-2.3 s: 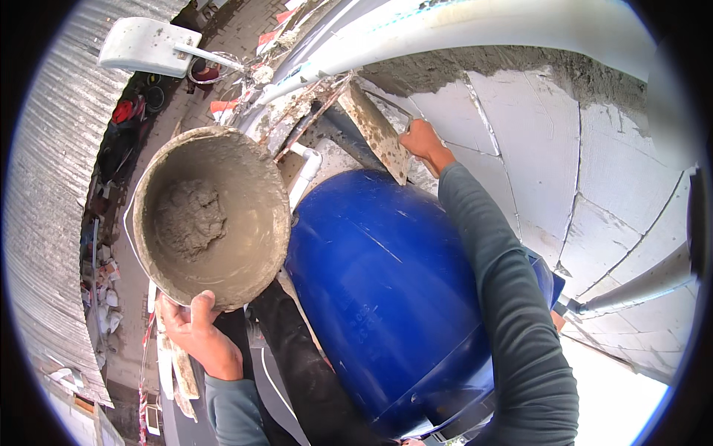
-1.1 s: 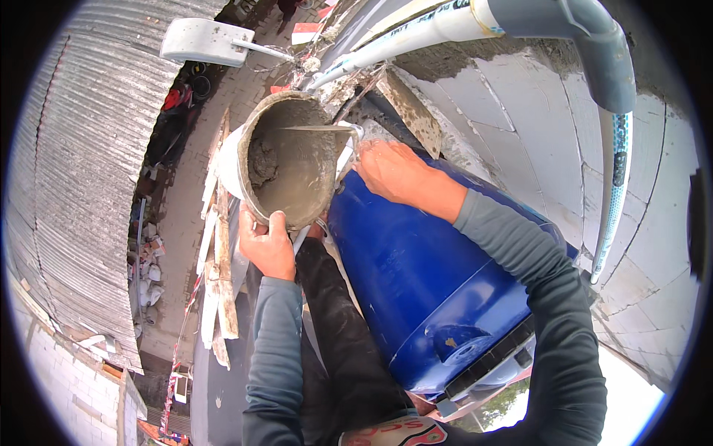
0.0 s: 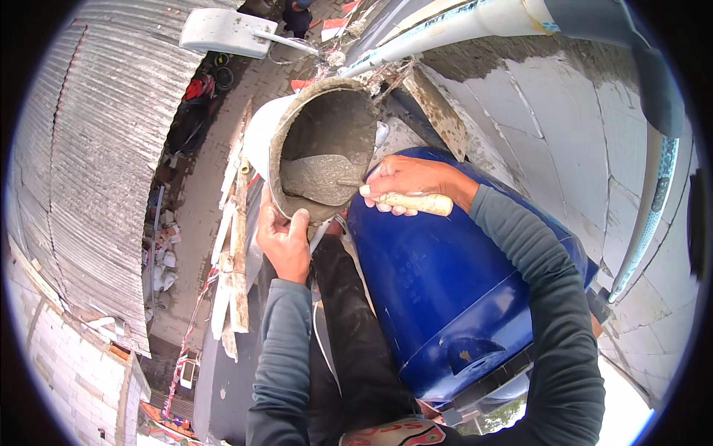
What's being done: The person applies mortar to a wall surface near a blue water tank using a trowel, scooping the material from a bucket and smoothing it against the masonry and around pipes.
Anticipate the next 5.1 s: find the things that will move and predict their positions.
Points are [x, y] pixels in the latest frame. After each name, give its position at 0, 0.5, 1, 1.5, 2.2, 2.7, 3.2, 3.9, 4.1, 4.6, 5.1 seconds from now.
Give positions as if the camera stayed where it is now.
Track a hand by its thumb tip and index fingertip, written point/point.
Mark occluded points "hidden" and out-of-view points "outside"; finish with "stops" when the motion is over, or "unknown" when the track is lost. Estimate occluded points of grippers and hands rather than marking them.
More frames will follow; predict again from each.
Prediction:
white mortar bucket: [313, 148] [312, 149] [317, 146] [307, 144] [289, 150] stops
wooden-handled steel trowel: [348, 183] [347, 141] [341, 159] [402, 136] [458, 109] [447, 86] [455, 90] [449, 94] [446, 86] [452, 90] [445, 94]
left hand: [301, 214]/[281, 190] [304, 213]/[289, 194] [302, 211]/[286, 195] [299, 209]/[283, 196] [284, 215]/[265, 204] [282, 215]/[262, 200] stops
right hand: [363, 192]/[380, 207] [386, 150]/[378, 131] [381, 174]/[367, 156] [429, 156]/[427, 139] [459, 132]/[465, 124] [447, 106]/[451, 109] [458, 115]/[463, 118] [450, 117]/[455, 122] [444, 105]/[448, 111] [450, 111]/[453, 119] [441, 106]/[442, 110]

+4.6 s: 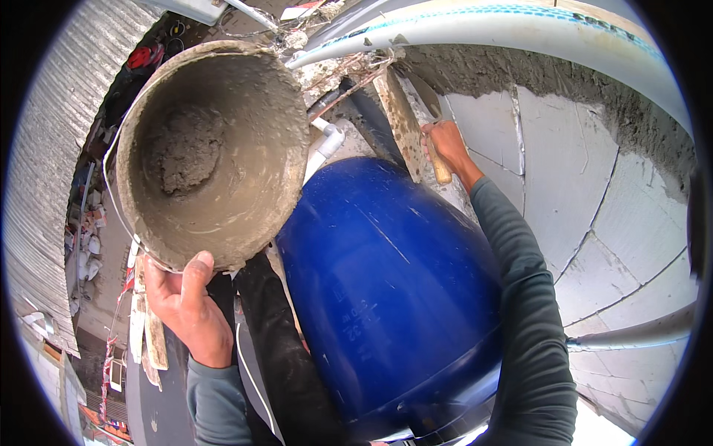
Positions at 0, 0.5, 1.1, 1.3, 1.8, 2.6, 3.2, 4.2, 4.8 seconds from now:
wooden-handled steel trowel: [429, 103] [420, 105] [423, 112] [413, 97] [428, 106] [419, 89] [427, 97] [429, 100] [450, 89]
right hand: [422, 126]/[422, 135] [412, 118]/[411, 122] [416, 136]/[422, 146] [406, 118]/[415, 124] [425, 129]/[434, 137] [413, 111]/[417, 124] [419, 121]/[422, 133] [421, 123]/[424, 137] [448, 119]/[449, 129]

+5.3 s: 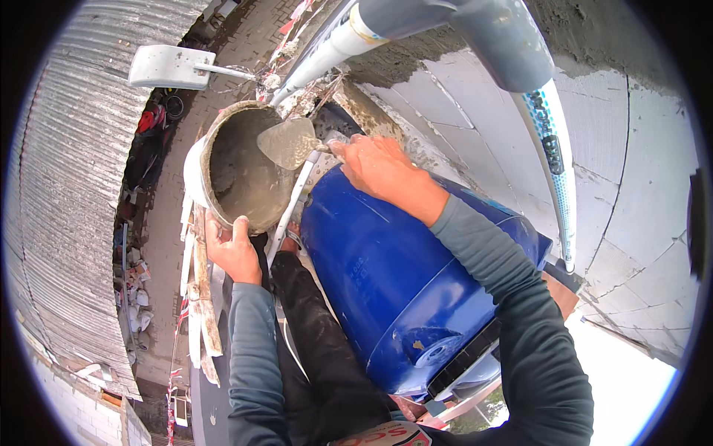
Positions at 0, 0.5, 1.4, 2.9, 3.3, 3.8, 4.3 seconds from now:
white mortar bucket: [242, 167] [249, 172] [225, 167] [232, 172] stops
wooden-handled steel trowel: [302, 144] [264, 191] [329, 144] [370, 90] [364, 83] [371, 97] [386, 84]
left hand: [240, 218]/[228, 212] [249, 233]/[218, 207] [230, 223]/[218, 223] [234, 229]/[222, 223] stops
right hand: [346, 165]/[343, 148] [291, 196]/[288, 183] [358, 171]/[358, 154] [370, 111]/[377, 112] [358, 103]/[363, 105] [369, 115]/[376, 116] [399, 112]/[402, 113]

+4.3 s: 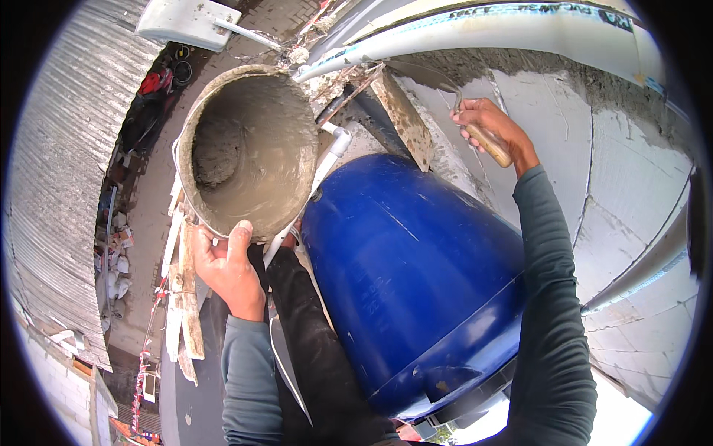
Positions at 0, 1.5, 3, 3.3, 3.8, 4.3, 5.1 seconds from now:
wooden-handled steel trowel: [444, 86] [270, 165] [401, 96] [400, 95] [403, 86] [411, 78] [400, 77]
right hand: [454, 121]/[455, 122] [316, 186]/[305, 162] [390, 117]/[391, 114] [390, 117]/[391, 116] [396, 104]/[397, 107] [404, 95]/[407, 98] [392, 93]/[397, 98]

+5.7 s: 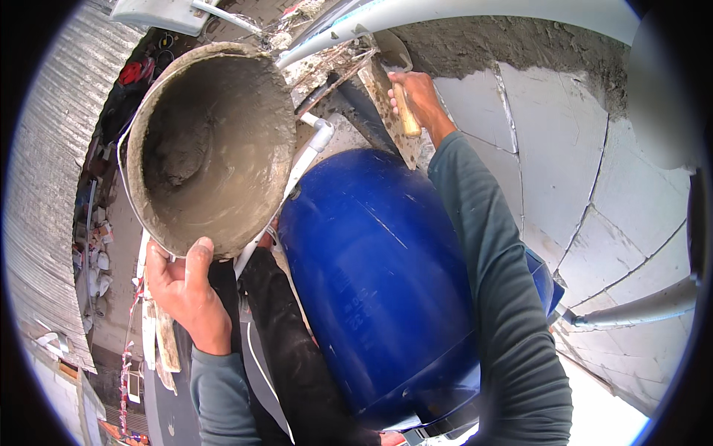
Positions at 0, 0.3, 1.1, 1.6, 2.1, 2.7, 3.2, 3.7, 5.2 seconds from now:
wooden-handled steel trowel: [397, 60] [406, 77] [416, 82] [408, 89] [406, 83] [229, 109] [199, 171] [245, 207] [323, 154]
left hand: [200, 242]/[182, 226] [200, 240]/[182, 225] [202, 242]/[182, 224] [196, 236]/[179, 224] [206, 229]/[190, 218] [200, 234]/[183, 215] [195, 243]/[175, 212] [196, 240]/[177, 214] [203, 236]/[181, 220]
right hand: [388, 77]/[391, 82] [397, 96]/[402, 103] [411, 108]/[413, 115] [401, 119]/[404, 126] [400, 114]/[410, 119] [253, 174]/[264, 168] [247, 219]/[254, 208] [288, 206]/[294, 202] [359, 177]/[355, 151]

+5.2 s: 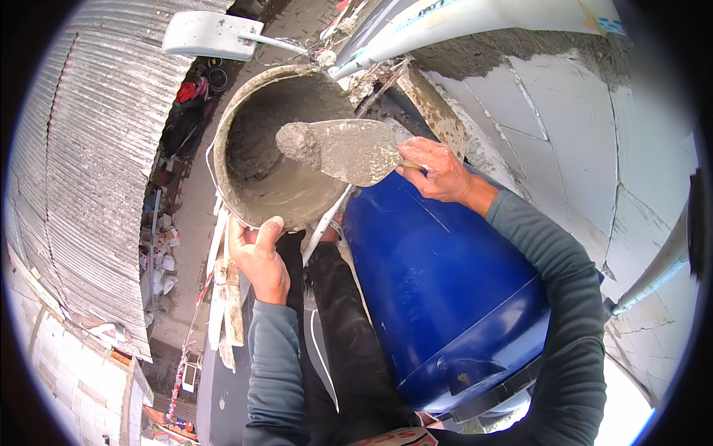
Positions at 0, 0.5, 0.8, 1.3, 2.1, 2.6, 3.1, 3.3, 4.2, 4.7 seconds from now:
wooden-handled steel trowel: [370, 153] [445, 112] [440, 87] [424, 75] [419, 64] [420, 56] [431, 62] [438, 64] [427, 57] [427, 74]
left hand: [275, 218]/[258, 206] [270, 220]/[252, 204] [271, 222]/[252, 203] [268, 225]/[246, 206] [267, 223]/[246, 203] stops
right hand: [402, 170]/[395, 148] [455, 145]/[461, 130] [441, 119]/[449, 111] [421, 104]/[423, 97] [412, 82]/[416, 85] [417, 70]/[421, 74] [434, 77]/[436, 81] [444, 82]/[447, 87] [428, 73]/[430, 78] [424, 96]/[429, 102]

